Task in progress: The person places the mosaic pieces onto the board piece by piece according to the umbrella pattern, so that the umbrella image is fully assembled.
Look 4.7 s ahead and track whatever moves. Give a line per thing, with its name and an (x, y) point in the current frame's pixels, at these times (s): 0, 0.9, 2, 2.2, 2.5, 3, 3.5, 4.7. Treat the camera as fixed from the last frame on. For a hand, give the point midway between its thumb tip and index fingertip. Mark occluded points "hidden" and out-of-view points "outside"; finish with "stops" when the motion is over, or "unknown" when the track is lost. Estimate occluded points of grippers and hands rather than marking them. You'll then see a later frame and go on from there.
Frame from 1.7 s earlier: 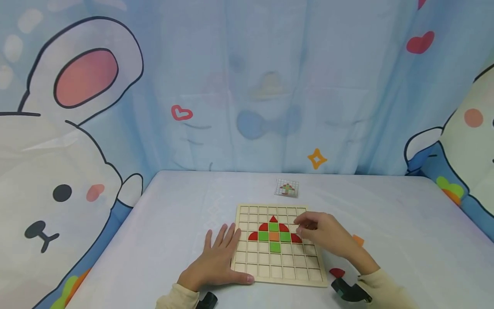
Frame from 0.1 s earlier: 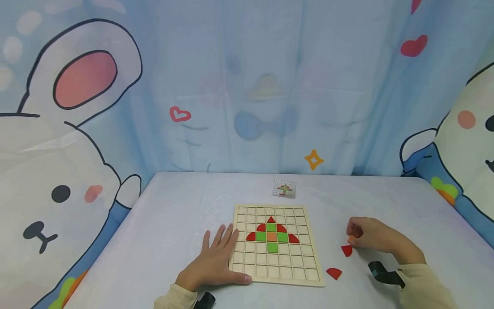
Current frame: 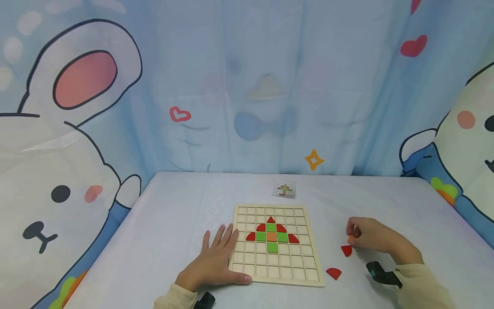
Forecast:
orange square tile: (353, 239) (352, 240) (326, 224) (320, 225) (311, 228) (293, 237) (279, 251) (273, 258)
right hand: (358, 236) (360, 237) (336, 219) (330, 219) (321, 221) (304, 231) (291, 244) (287, 252)

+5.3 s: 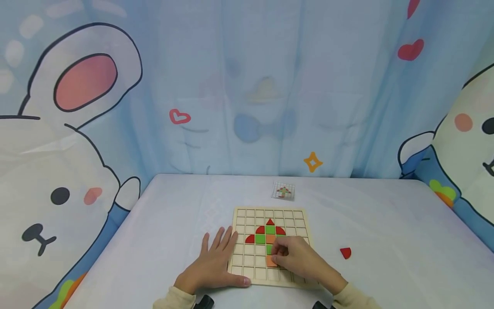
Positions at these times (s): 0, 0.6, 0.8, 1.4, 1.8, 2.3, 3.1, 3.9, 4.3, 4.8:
red quarter-circle tile: (346, 253) (346, 253) (346, 253) (346, 253) (346, 253) (345, 248) (345, 245) (320, 235) (302, 240) (285, 251)
right hand: (285, 255) (287, 253) (293, 245) (336, 236) (353, 246) (353, 246) (353, 243) (330, 231) (314, 234) (298, 245)

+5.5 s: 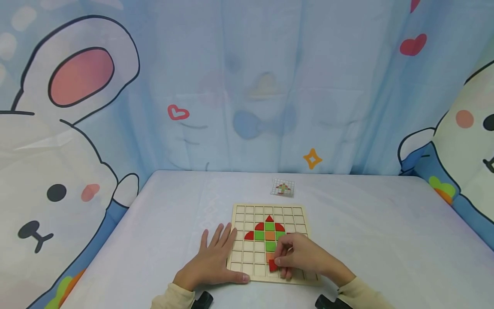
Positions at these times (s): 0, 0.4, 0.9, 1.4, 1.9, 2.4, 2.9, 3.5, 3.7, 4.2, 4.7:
red quarter-circle tile: (332, 272) (332, 272) (332, 272) (332, 272) (332, 272) (332, 272) (334, 270) (331, 253) (329, 252) (316, 251) (288, 250)
right hand: (287, 257) (285, 261) (285, 262) (284, 260) (315, 252) (337, 265) (340, 266) (336, 247) (336, 246) (323, 243) (297, 244)

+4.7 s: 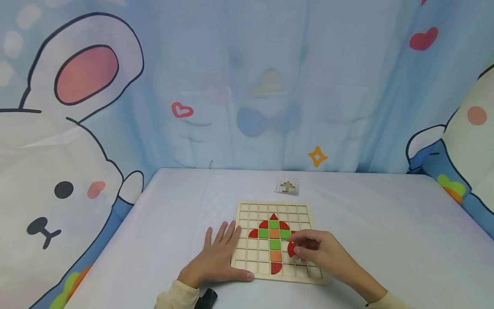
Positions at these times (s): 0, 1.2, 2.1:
red quarter-circle tile: (293, 249) (266, 263) (265, 267)
right hand: (302, 242) (274, 258) (274, 261)

